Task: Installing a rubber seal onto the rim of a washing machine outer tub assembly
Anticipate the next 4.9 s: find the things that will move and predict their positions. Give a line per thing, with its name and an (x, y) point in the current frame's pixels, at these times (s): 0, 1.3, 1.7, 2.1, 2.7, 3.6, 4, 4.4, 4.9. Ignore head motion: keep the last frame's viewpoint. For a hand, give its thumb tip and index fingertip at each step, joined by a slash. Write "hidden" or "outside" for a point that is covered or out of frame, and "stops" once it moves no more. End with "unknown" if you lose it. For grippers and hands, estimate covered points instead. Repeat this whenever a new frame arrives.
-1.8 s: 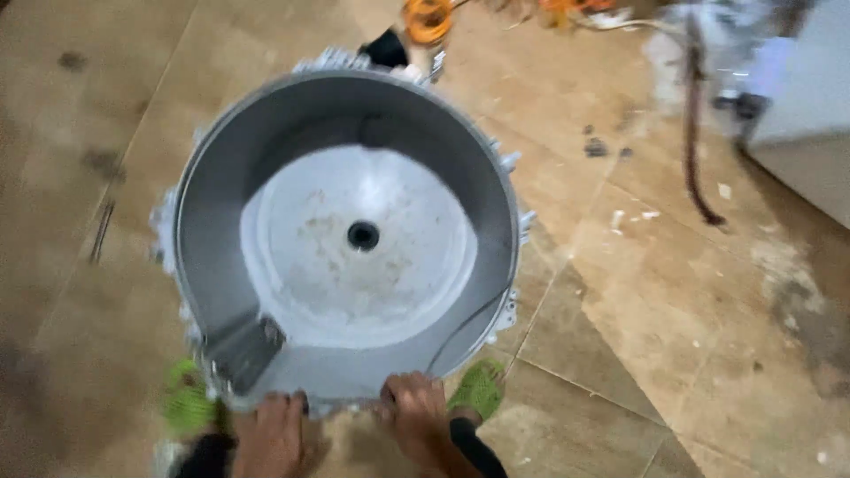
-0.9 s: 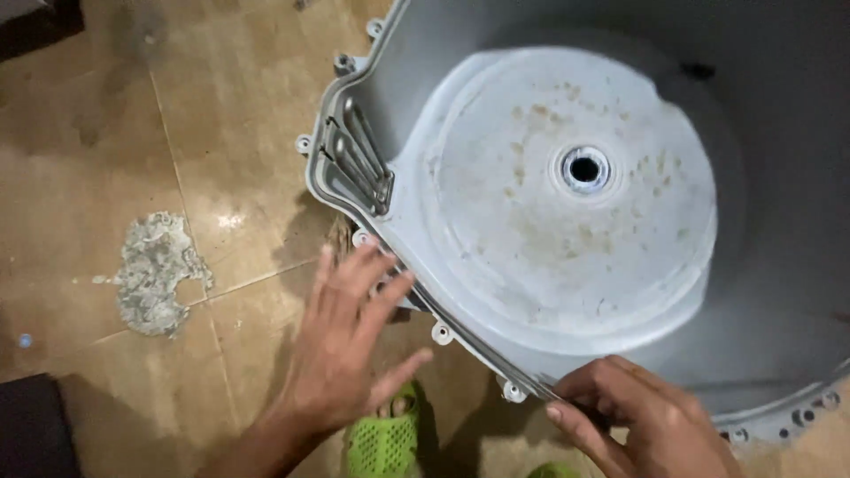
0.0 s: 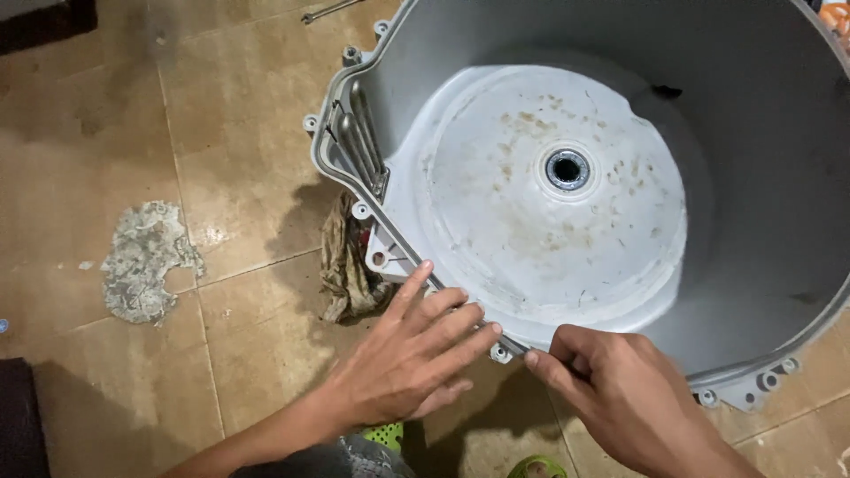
gray rubber seal ring: (511, 345) (570, 376) (608, 386) (655, 394) (731, 385) (735, 378) (723, 379) (693, 388) (651, 387)
left hand: (469, 381)/(493, 326) (512, 409)/(551, 366) (526, 408)/(565, 369) (562, 424)/(591, 387) (659, 415)/(664, 413) (677, 405)/(665, 386) (675, 398)/(664, 378) (668, 399)/(659, 387) (599, 397)/(608, 369)
right hand: (536, 362)/(570, 401) (598, 389)/(640, 407) (656, 404)/(684, 405) (730, 426)/(739, 400) (788, 396)/(787, 369) (781, 367)/(795, 350) (760, 369)/(771, 342) (713, 395)/(721, 386) (702, 401)/(713, 379)

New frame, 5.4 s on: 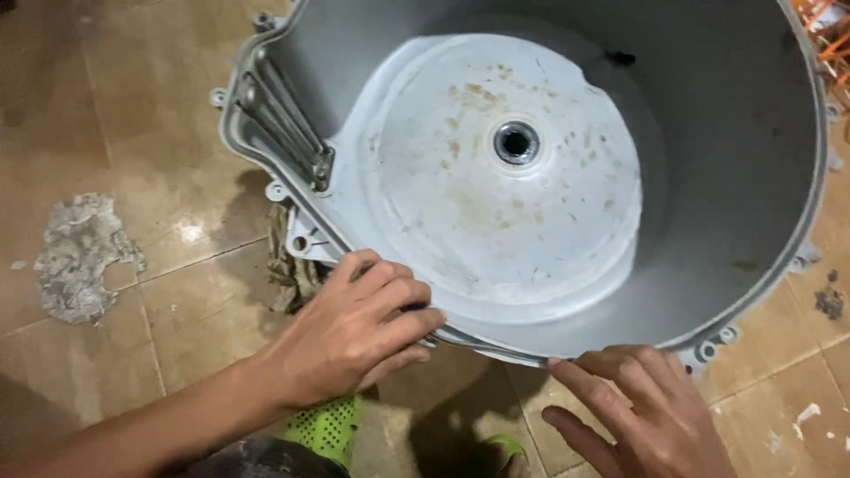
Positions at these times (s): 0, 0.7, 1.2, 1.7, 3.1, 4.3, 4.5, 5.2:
gray rubber seal ring: (491, 349) (441, 337) (386, 311) (344, 289) (347, 283) (259, 175) (243, 162) (245, 166)
left hand: (432, 355)/(437, 322) (424, 340)/(424, 316) (324, 265)/(317, 242) (253, 248)/(270, 224) (257, 190)/(256, 196) (241, 169)/(233, 153) (211, 151)/(193, 105) (212, 148)/(210, 145)
right hand: (548, 416)/(553, 364) (458, 414)/(440, 351) (458, 408)/(444, 343) (414, 370)/(406, 340) (437, 393)/(432, 359) (276, 290)/(282, 196) (266, 273)/(277, 191) (271, 252)/(272, 186)

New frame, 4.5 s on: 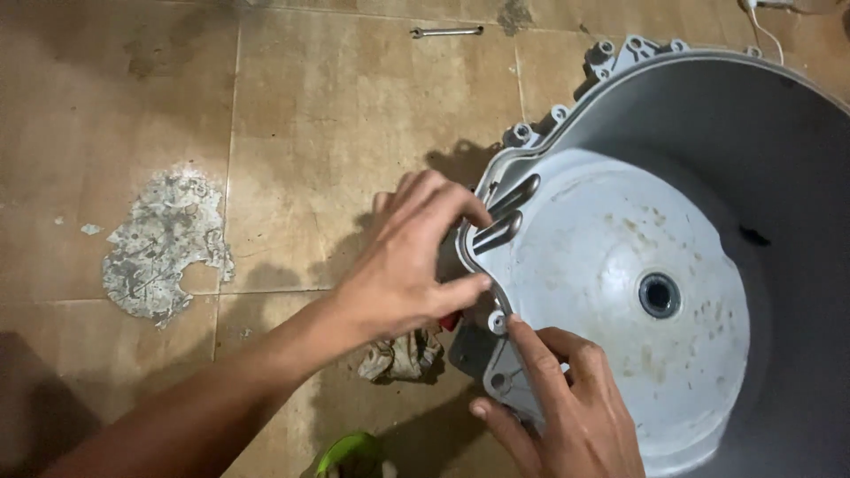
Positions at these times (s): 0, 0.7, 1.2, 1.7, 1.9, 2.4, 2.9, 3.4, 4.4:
gray rubber seal ring: (501, 295) (501, 299) (495, 282) (475, 262) (467, 258) (464, 245) (466, 255) (487, 322) (518, 323)
left hand: (477, 277)/(483, 231) (493, 284)/(493, 281) (486, 258)/(482, 250) (474, 245)/(466, 216) (468, 236)/(467, 222) (458, 229)/(464, 227) (462, 235)/(464, 229) (441, 261)/(443, 235) (470, 289)/(490, 254)
right hand: (478, 408)/(515, 327) (482, 382)/(512, 321) (481, 371)/(514, 319) (466, 348)/(489, 279) (460, 341)/(481, 277) (450, 332)/(469, 264) (458, 333)/(477, 269) (647, 467)/(685, 416) (504, 472)/(539, 379)

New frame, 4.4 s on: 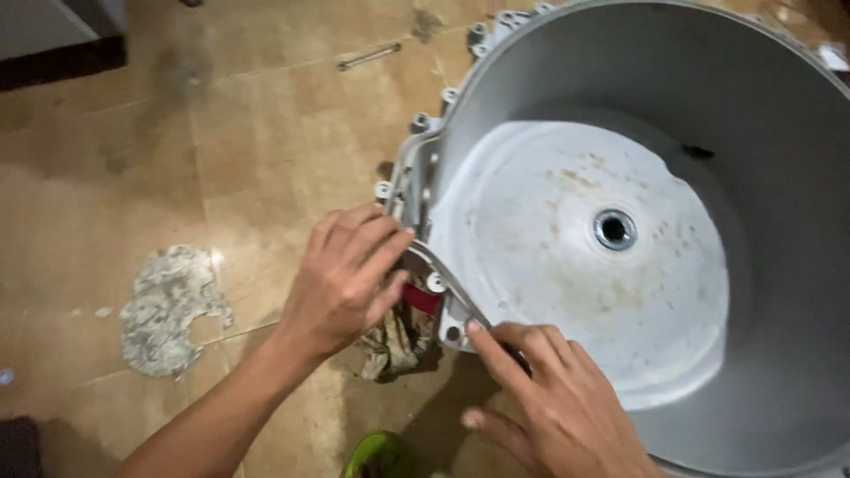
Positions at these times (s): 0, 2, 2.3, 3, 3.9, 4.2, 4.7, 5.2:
gray rubber seal ring: (449, 281) (448, 297) (451, 295) (514, 368) (592, 422) (610, 437) (665, 439) (786, 422)
left hand: (403, 265)/(408, 229) (413, 157)/(407, 147) (403, 151)/(402, 144) (477, 371)/(494, 338) (515, 405)/(547, 390) (539, 409)/(563, 400) (610, 460)/(656, 433) outside/(744, 431)

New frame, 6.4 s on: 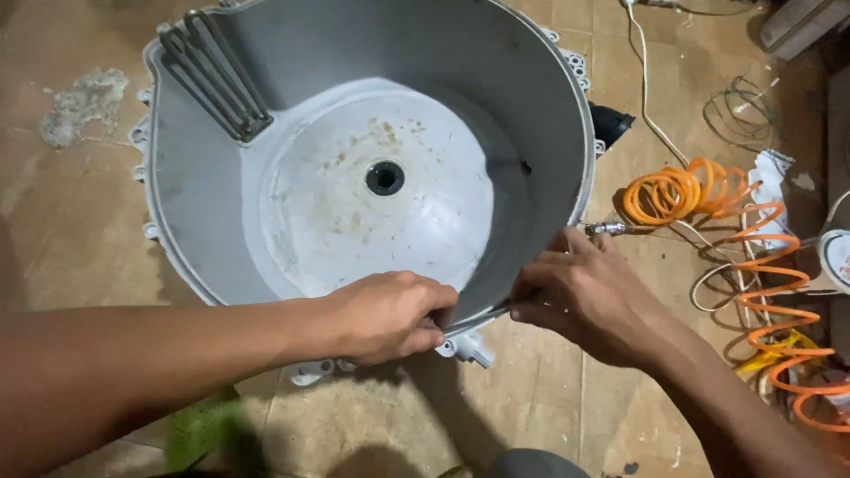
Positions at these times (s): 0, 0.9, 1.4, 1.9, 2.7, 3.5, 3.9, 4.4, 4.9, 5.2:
gray rubber seal ring: (478, 319) (540, 286) (532, 284) (531, 282) (568, 260) (581, 261) (590, 257) (572, 283) (569, 279) (578, 258)
left hand: (428, 342)/(430, 334) (498, 316)/(530, 301) (489, 323)/(497, 312) (494, 305)/(517, 298) (526, 302)/(528, 288) (536, 304)/(553, 282) (543, 311)/(564, 284) (544, 303)/(586, 257) (559, 297)/(584, 251) (567, 280)/(589, 233)
right hand: (516, 323)/(517, 310) (563, 288)/(551, 267) (553, 283)/(554, 265) (536, 276)/(551, 259) (573, 269)/(597, 246) (588, 274)/(596, 256) (587, 271)/(594, 261) (585, 285)/(601, 260) (584, 273)/(593, 258) (582, 268)/(590, 260)

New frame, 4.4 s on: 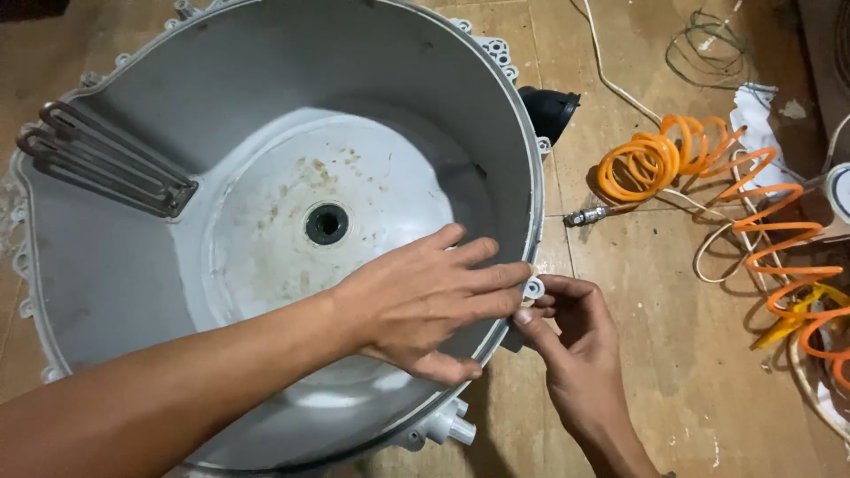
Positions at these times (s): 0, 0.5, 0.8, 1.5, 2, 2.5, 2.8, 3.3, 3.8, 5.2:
gray rubber seal ring: (505, 325) (502, 321) (506, 295) (508, 294) (500, 282) (501, 237) (503, 230) (507, 261) (445, 347) (164, 361)
left hand: (470, 365)/(507, 300) (484, 356)/(504, 293) (489, 334)/(507, 269) (468, 354)/(474, 329) (467, 345)/(460, 334) (479, 295)/(471, 283) (491, 279)/(481, 276) (451, 348)/(466, 301) (305, 445)/(323, 422) outside
right hand: (526, 318)/(540, 284) (523, 304)/(531, 283) (519, 299)/(527, 287) (537, 256)/(549, 242) (526, 203)/(532, 212) (513, 187)/(520, 189) (512, 187)/(519, 190) (526, 191)/(527, 200) (518, 197)/(518, 190) (221, 436)/(203, 423)

